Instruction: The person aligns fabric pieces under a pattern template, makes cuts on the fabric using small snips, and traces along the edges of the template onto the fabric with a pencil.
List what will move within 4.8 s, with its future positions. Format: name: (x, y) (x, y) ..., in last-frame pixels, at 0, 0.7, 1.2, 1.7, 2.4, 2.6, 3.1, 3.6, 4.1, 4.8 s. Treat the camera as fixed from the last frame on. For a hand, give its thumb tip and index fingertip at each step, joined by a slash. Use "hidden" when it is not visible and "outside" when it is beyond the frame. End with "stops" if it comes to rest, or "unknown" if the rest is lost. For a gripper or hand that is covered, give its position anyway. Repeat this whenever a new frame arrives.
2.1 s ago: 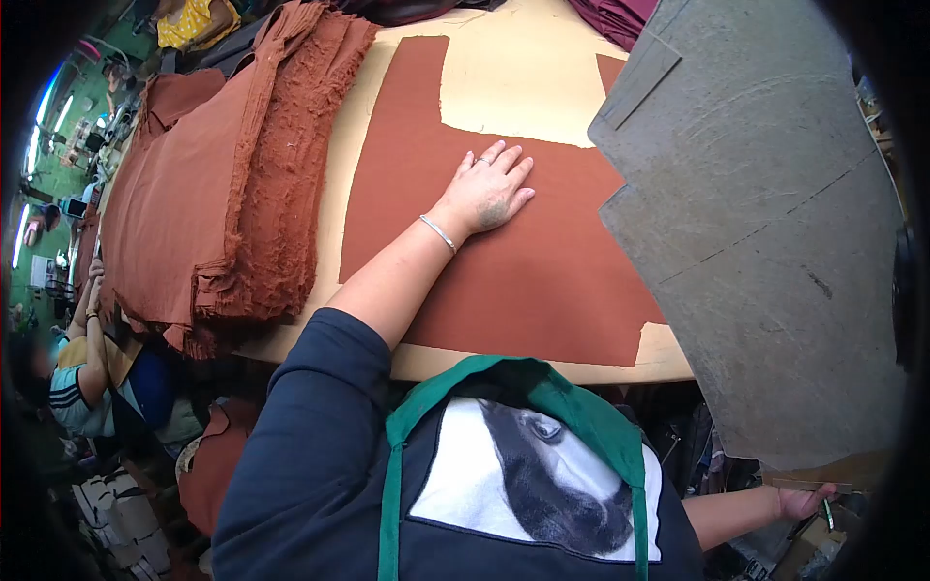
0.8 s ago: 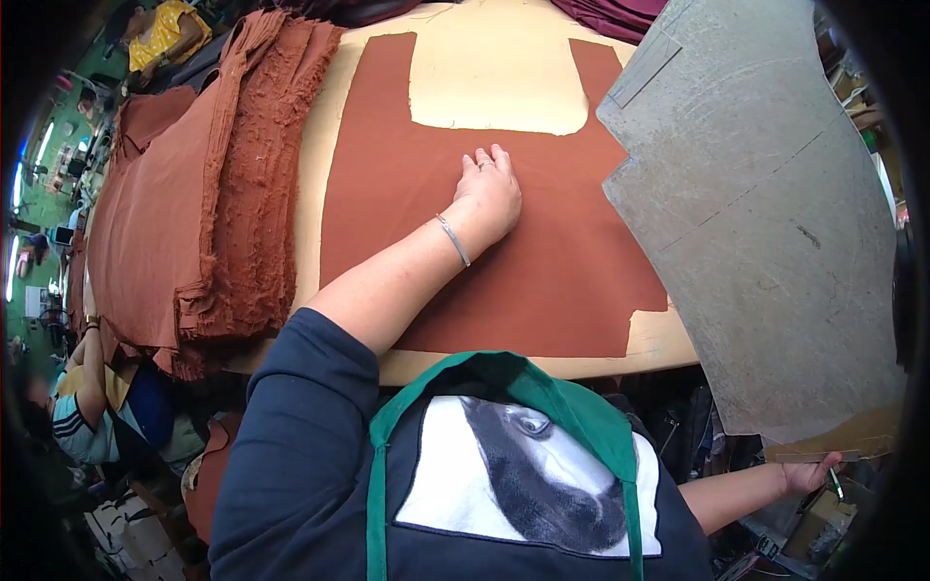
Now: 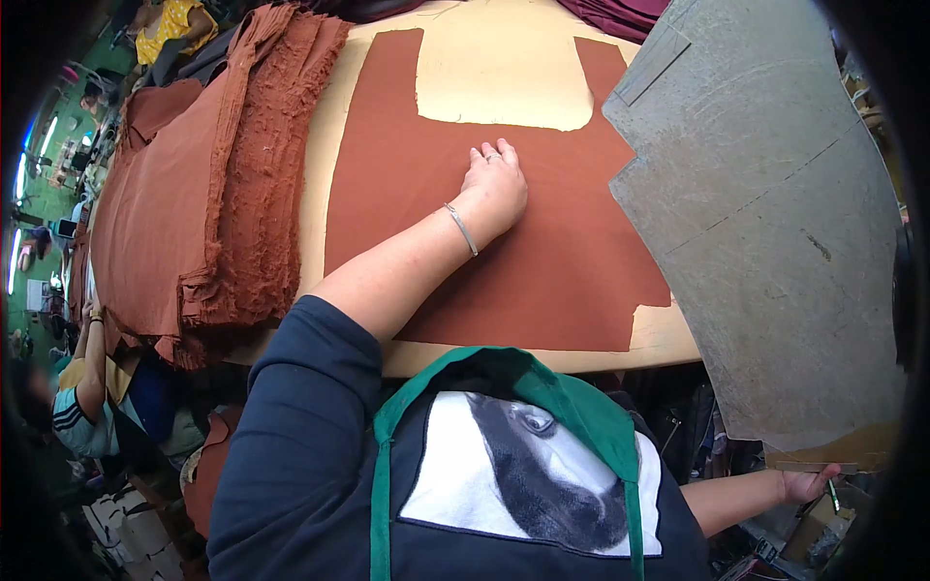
grey pattern template with yellow tape: (770, 225) (638, 226) (534, 242) (546, 200) stops
green pencil: (833, 495) (827, 379) (734, 229) (519, 222) (497, 222) (494, 231) (502, 224) (496, 235) (486, 264) (484, 273)
right hand: (837, 476)/(848, 453) (811, 367)/(813, 347) (724, 221)/(710, 209) (477, 240)/(472, 227) (445, 240)/(447, 230) (437, 246)/(442, 236) (459, 235)/(458, 224) (442, 250)/(445, 235) (427, 268)/(436, 255) (427, 271)/(437, 259)

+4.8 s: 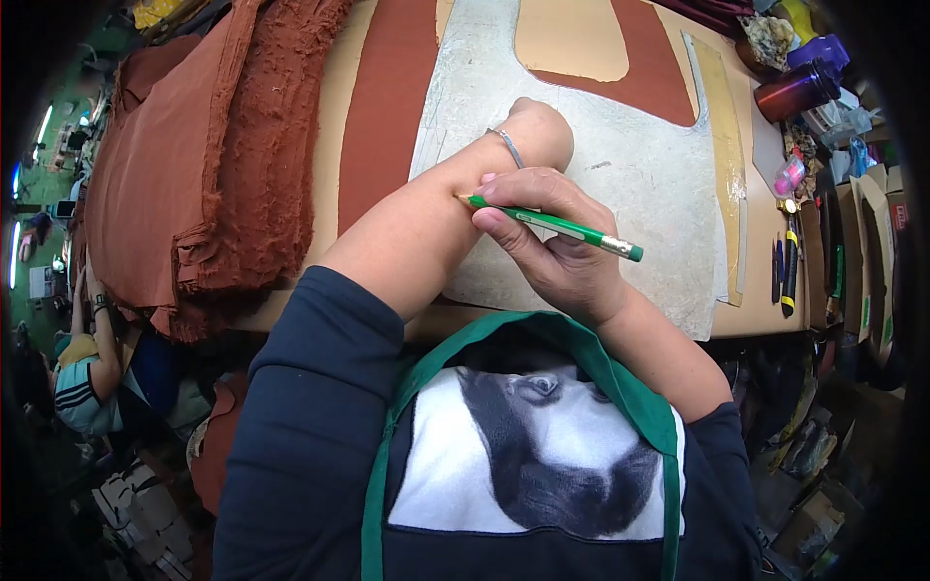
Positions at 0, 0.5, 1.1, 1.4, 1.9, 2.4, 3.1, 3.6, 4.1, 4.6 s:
green pencil: (552, 224) (563, 178) (554, 219) (554, 203) (600, 149) (567, 201) (562, 205) (566, 226) (556, 201) (739, 206)
left hand: (537, 167)/(531, 160) (550, 161)/(537, 159) (539, 165)/(531, 161) (542, 164)/(535, 160) (557, 168)/(553, 163) (559, 161)/(544, 149) (554, 156)/(540, 139) (548, 168)/(537, 155) (551, 171)/(542, 153) (495, 141)/(487, 113)
right hand: (483, 218)/(495, 204) (520, 177)/(513, 177) (485, 215)/(493, 201) (493, 214)/(493, 204) (586, 162)/(576, 134) (571, 201)/(569, 172) (568, 216)/(550, 162) (574, 214)/(565, 191) (566, 212)/(537, 160) (727, 203)/(730, 210)

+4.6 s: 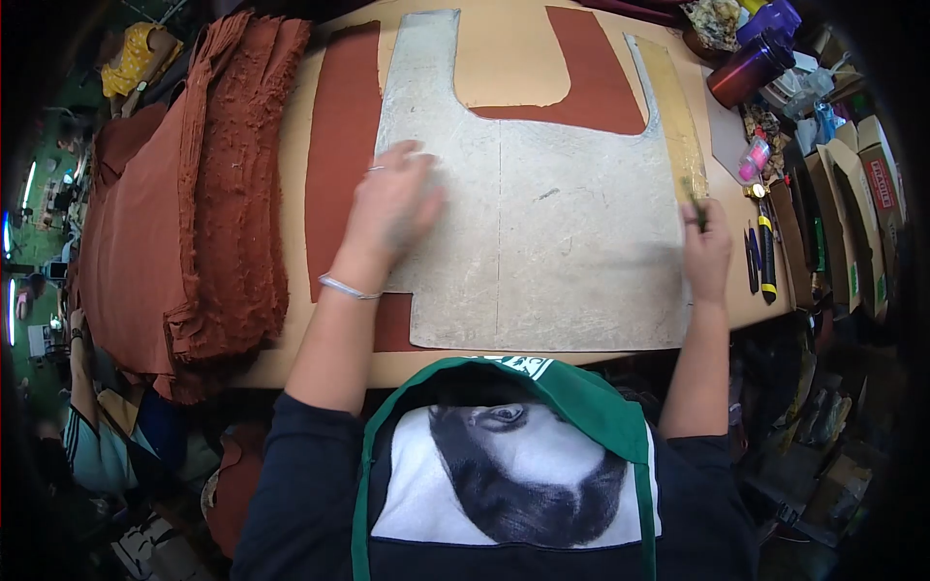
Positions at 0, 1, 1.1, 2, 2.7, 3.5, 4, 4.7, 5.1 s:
grey pattern template with yellow tape: (530, 215) (761, 217) (789, 238) (821, 250) (484, 209) stops
green pencil: (696, 208) (875, 419) (863, 465) (836, 505) (709, 183) (662, 165) (661, 169) (724, 244) (669, 382)
rust-brown U-cut fabric piece: (337, 167) (337, 167) (501, 217) (502, 213) (486, 110) stops
left hand: (439, 190)/(428, 163) (412, 186)/(375, 147) (470, 196)/(443, 139) (598, 292)/(595, 224) (312, 184)/(310, 163) (342, 179)/(315, 151) (345, 193)/(307, 172) (346, 187)/(302, 168) (579, 359)/(599, 320)
right hand: (683, 207)/(688, 213) (862, 407)/(864, 378) (861, 447)/(866, 428) (842, 488)/(847, 462) (685, 187)/(684, 173) (657, 167)/(671, 159) (657, 171)/(673, 160) (716, 239)/(710, 240) (659, 381)/(649, 394)

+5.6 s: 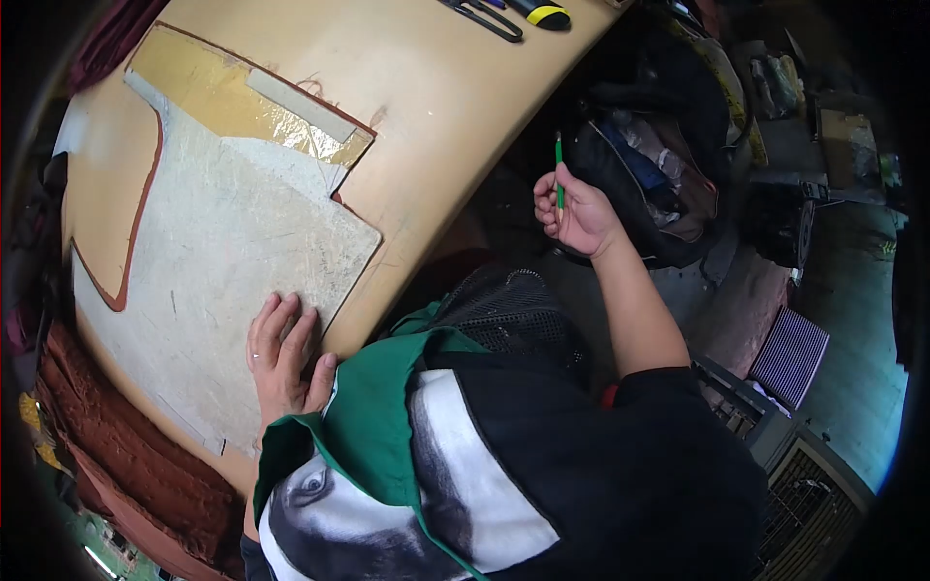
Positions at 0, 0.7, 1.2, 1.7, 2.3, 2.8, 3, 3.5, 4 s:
green pencil: (559, 177) (446, 292) (262, 329) (272, 332) (266, 333) (257, 344) (179, 367) (231, 395) (190, 320)
left hand: (330, 353)/(311, 314) (357, 404)/(321, 300) (254, 364)/(241, 356) (270, 362)/(250, 330) (262, 358)/(248, 333) (244, 372)/(223, 362) (145, 427)/(134, 395) (132, 401)/(145, 375) (164, 424)/(167, 414)
right hand: (561, 163)/(542, 192) (426, 372)/(454, 343) (435, 294)/(444, 282) (446, 305)/(454, 296) (459, 301)/(465, 289) (547, 224)/(560, 208) (297, 339)/(279, 295) (178, 390)/(169, 395) (209, 393)/(196, 384)

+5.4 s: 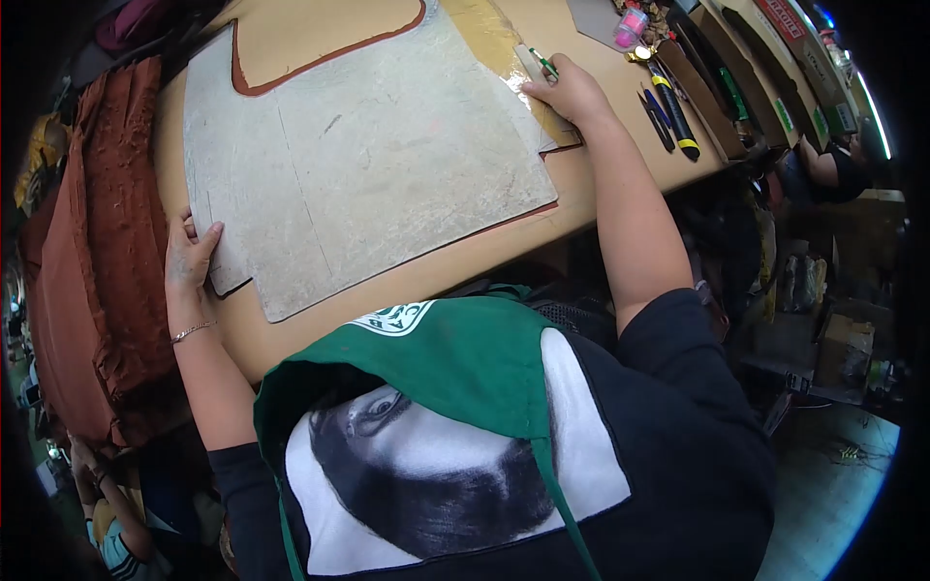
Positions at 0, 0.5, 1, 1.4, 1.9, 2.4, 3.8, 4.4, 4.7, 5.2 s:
grey pattern template with yellow tape: (363, 145) (343, 149) stops
green pencil: (542, 62) (549, 69) (553, 66) (554, 65) (556, 64) (555, 65) (552, 72) (552, 72) (552, 73) (369, 222)
left hand: (218, 222)/(197, 205) (224, 228)/(194, 207) (225, 222)/(195, 204) (226, 221)/(199, 209) (225, 220)/(196, 208) (229, 224)/(208, 220) (225, 227)/(196, 201) (227, 228)/(192, 204) (227, 232)/(190, 207) (408, 224)/(410, 177)
right hand: (521, 90)/(551, 68) (533, 88)/(551, 70) (535, 82)/(554, 74) (537, 80)/(556, 72) (538, 79)/(555, 71) (537, 81)/(555, 72) (536, 101)/(551, 77) (536, 100)/(550, 77) (537, 100)/(551, 77) (411, 232)/(395, 206)

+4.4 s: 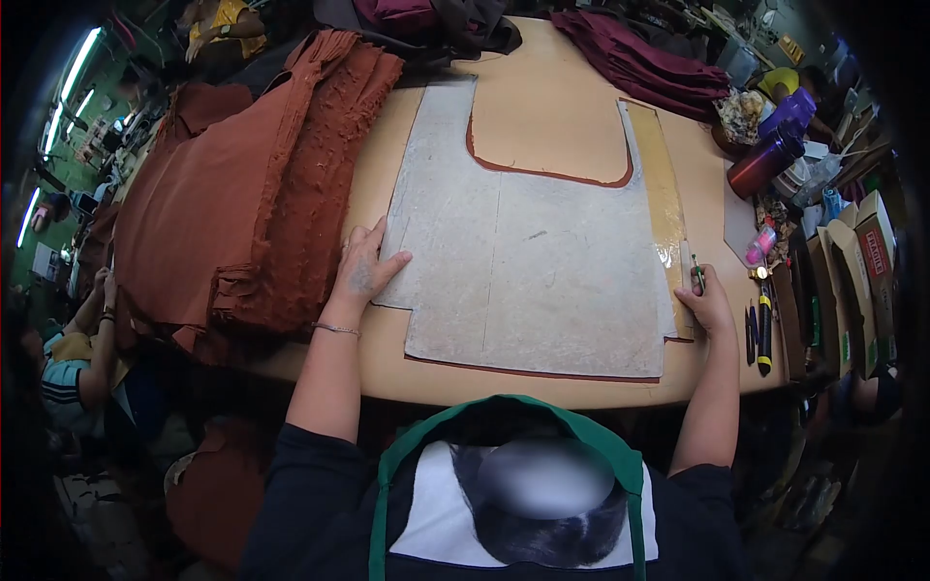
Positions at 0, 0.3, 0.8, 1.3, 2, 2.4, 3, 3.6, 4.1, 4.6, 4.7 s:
green pencil: (697, 276) (697, 276) (570, 348) (468, 293) (474, 293) (474, 296) (482, 289) (539, 343) (453, 361) (474, 363) (503, 367)
left hand: (406, 259)/(383, 217) (404, 262)/(380, 217) (588, 360)/(603, 330) (461, 248)/(480, 258) (471, 251)/(482, 267) (470, 252)/(481, 266) (464, 259)/(482, 263) (505, 307)/(512, 273) (418, 331)/(395, 281) unknown
right hand: (676, 292)/(692, 276) (677, 292)/(693, 276) (577, 362)/(576, 340) (646, 416)/(647, 418) (651, 397)/(653, 400) (652, 396)/(655, 398) (683, 457)/(687, 454) (507, 350)/(509, 344) (422, 363)/(430, 357) (448, 362)/(454, 360) (473, 364)/(478, 362)

